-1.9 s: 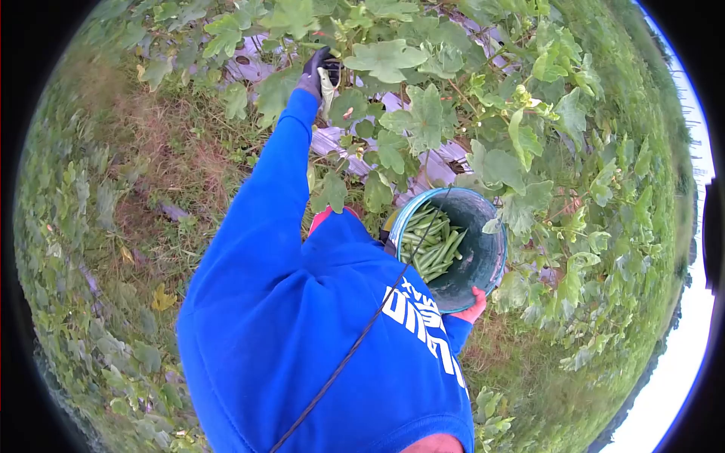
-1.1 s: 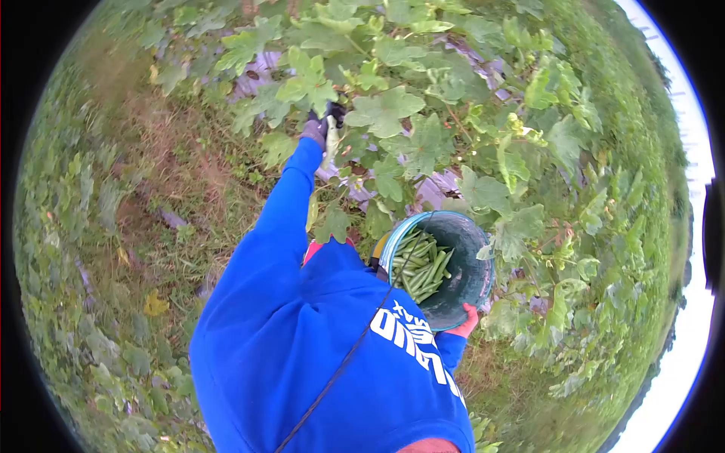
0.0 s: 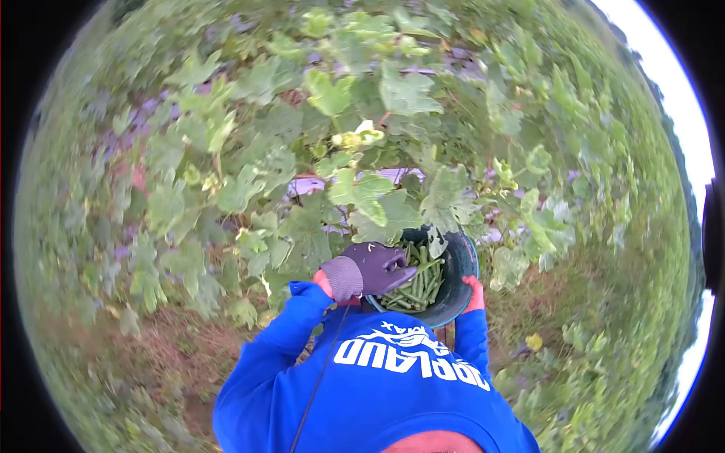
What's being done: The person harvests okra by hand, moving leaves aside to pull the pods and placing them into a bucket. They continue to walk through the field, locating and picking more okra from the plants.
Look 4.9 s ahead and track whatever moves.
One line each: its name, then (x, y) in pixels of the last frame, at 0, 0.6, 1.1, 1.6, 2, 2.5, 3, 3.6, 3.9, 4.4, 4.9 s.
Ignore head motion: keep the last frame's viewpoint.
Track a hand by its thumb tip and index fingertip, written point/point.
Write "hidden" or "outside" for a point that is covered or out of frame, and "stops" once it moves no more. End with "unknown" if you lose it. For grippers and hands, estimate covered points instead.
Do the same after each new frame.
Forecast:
blue bucket: (425, 275) (460, 276) (525, 297) (570, 301) (551, 274) (573, 239) (572, 228) (574, 236) stops
left hand: (409, 275)/(397, 270) (426, 269)/(425, 263) (508, 285)/(503, 280) (565, 289)/(559, 288) (577, 194)/(573, 194) (517, 123)/(514, 120) (467, 97)/(462, 94) (500, 67)/(484, 63) (489, 64)/(472, 61) (462, 57)/(444, 56) (446, 60)/(446, 62)
right hand: (469, 278)/(460, 273) (521, 315)/(507, 309) (626, 406)/(617, 377) (636, 335)/(631, 329) (580, 293)/(573, 282) (604, 250)/(593, 243) (602, 234)/(590, 229) (603, 245)/(592, 238) (599, 256)/(589, 248) stops

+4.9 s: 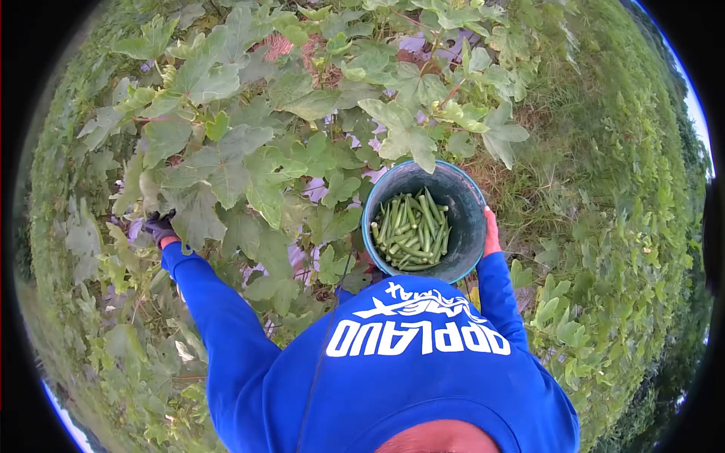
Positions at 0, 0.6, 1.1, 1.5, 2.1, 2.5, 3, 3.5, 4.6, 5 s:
blue bucket: (425, 222) (424, 242) (426, 266) (432, 277) (426, 242) (448, 228) (427, 218) (412, 201) (450, 199) (464, 206)
left hand: (145, 213)/(150, 207) (368, 259)/(367, 248) (387, 270)/(392, 264) (386, 266)/(394, 257) (380, 260)/(390, 250) (229, 189)/(240, 177) (113, 148)/(101, 157) (104, 167)/(100, 181) (138, 192)/(136, 188) (173, 232)/(170, 229)
right hand: (489, 208)/(468, 204) (490, 224)/(465, 214) (490, 231)/(463, 222) unknown

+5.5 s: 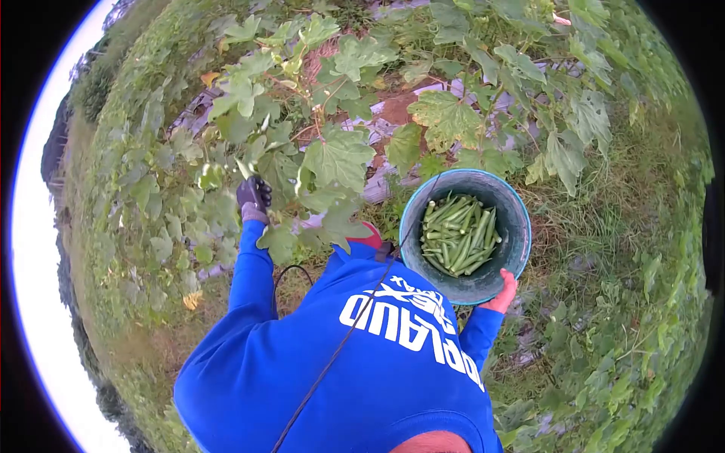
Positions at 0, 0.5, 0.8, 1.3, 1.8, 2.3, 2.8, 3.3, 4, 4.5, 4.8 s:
blue bucket: (466, 237) (487, 235) (508, 233) (566, 202) (587, 172) (618, 153) (632, 155) (645, 157) (655, 140) (663, 125) (663, 125)
okra pod: (245, 172) (491, 209) hidden hidden hidden hidden hidden hidden hidden hidden hidden
left hand: (256, 177)/(262, 180) (475, 206)/(471, 202) (492, 117)/(490, 123) outside (523, 12)/(524, 19) (569, 74)/(563, 83) (674, 91)/(670, 92) (672, 119)/(668, 118) outside outside (597, 16)/(590, 12)
right hand: (505, 271)/(504, 266) (532, 269)/(527, 262) (547, 266)/(544, 263) (598, 235)/(593, 233) (619, 199)/(615, 200) (642, 170)/(639, 171) (653, 173)/(648, 171) (664, 177)/(660, 178) (673, 162)/(671, 163) (679, 145)/(677, 144) (678, 142)/(675, 141)

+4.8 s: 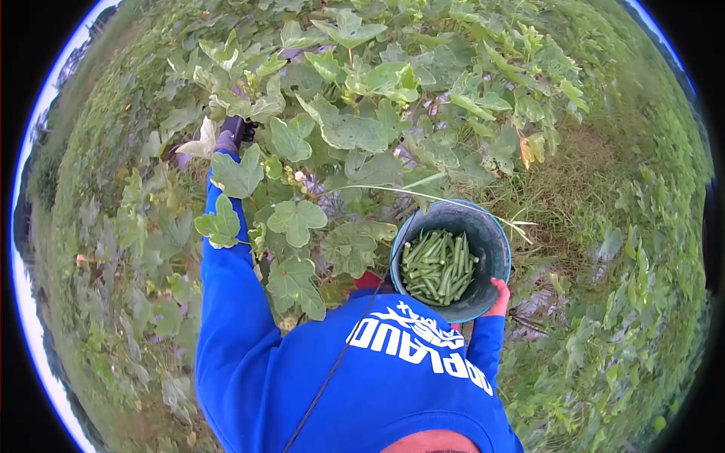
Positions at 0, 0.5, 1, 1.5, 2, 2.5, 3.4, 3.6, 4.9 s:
blue bucket: (451, 260) (484, 242) (507, 229) (539, 214) (559, 196) (583, 157) (586, 128) (593, 123) hidden
okra pod: hidden hidden hidden hidden hidden hidden (556, 94) (594, 69) hidden
left hand: (244, 153)/(242, 148) (276, 198)/(268, 190) (388, 198)/(372, 199) (566, 166)/(553, 161) (529, 41)/(518, 40) (506, 59)/(491, 57) (565, 105)/(566, 111) (603, 78)/(598, 81) (451, 22)/(441, 30)
right hand: (499, 281)/(492, 280) (531, 248)/(528, 246) (546, 237)/(543, 237) (577, 224)/(572, 222) (592, 216)/(588, 216) (612, 172)/(610, 173) (606, 131)/(601, 133) (610, 123)/(605, 124) unknown

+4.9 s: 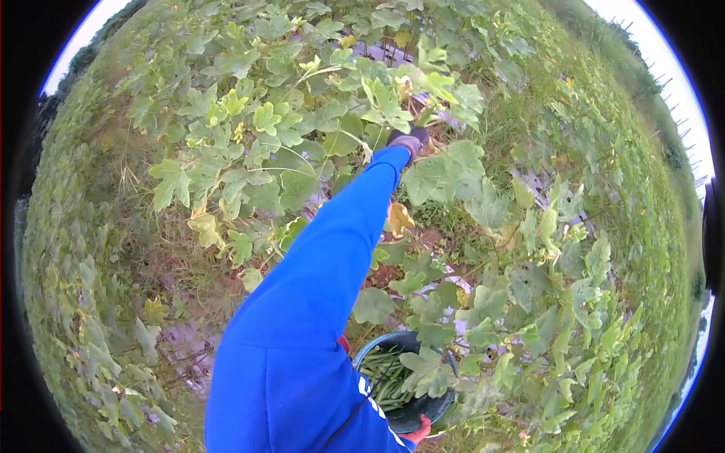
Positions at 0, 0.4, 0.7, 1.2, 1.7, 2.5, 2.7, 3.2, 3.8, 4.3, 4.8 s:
blue bucket: hidden hidden hidden (417, 437) outside outside outside outside (437, 451) outside outside
okra pod: hidden hidden hidden (372, 344) outside hidden hidden hidden hidden hidden hidden
left hand: (426, 130)/(411, 129) (425, 149)/(420, 149) (400, 190)/(408, 197) (374, 350)/(376, 360) outside outside outside (475, 448)/(475, 442) (608, 221)/(606, 214) (580, 242)/(591, 244) (531, 304)/(522, 291)

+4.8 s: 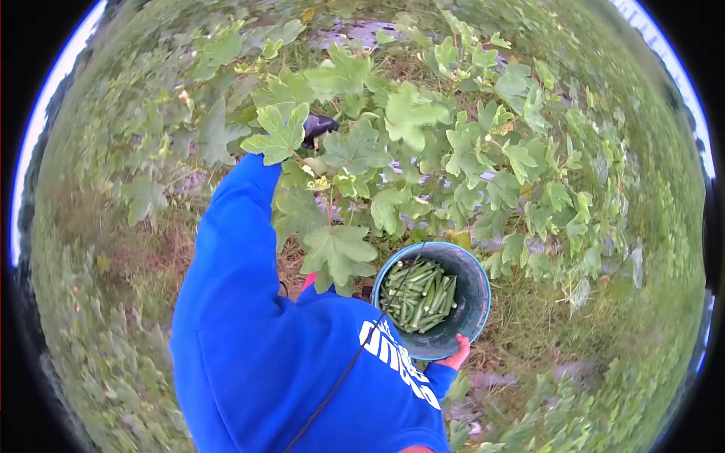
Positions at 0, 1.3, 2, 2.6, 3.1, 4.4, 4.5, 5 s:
blue bucket: (432, 300) (440, 278) (444, 277) (449, 294) (439, 282) (453, 294) (451, 292) (449, 287)
okra pod: hidden hidden (351, 170) (357, 153) (470, 264) hidden hidden hidden
left hand: (347, 122)/(342, 122) (367, 71)/(374, 75) (347, 161)/(355, 159) (339, 162)/(331, 166) (453, 252)/(450, 238) (500, 98)/(498, 99) (495, 99)/(493, 100) (445, 111)/(444, 112)
right hand: (459, 340)/(459, 327) (480, 312)/(478, 307) (483, 310)/(482, 307) (483, 328)/(483, 323) (484, 308)/(484, 302) (476, 330)/(471, 320) stops

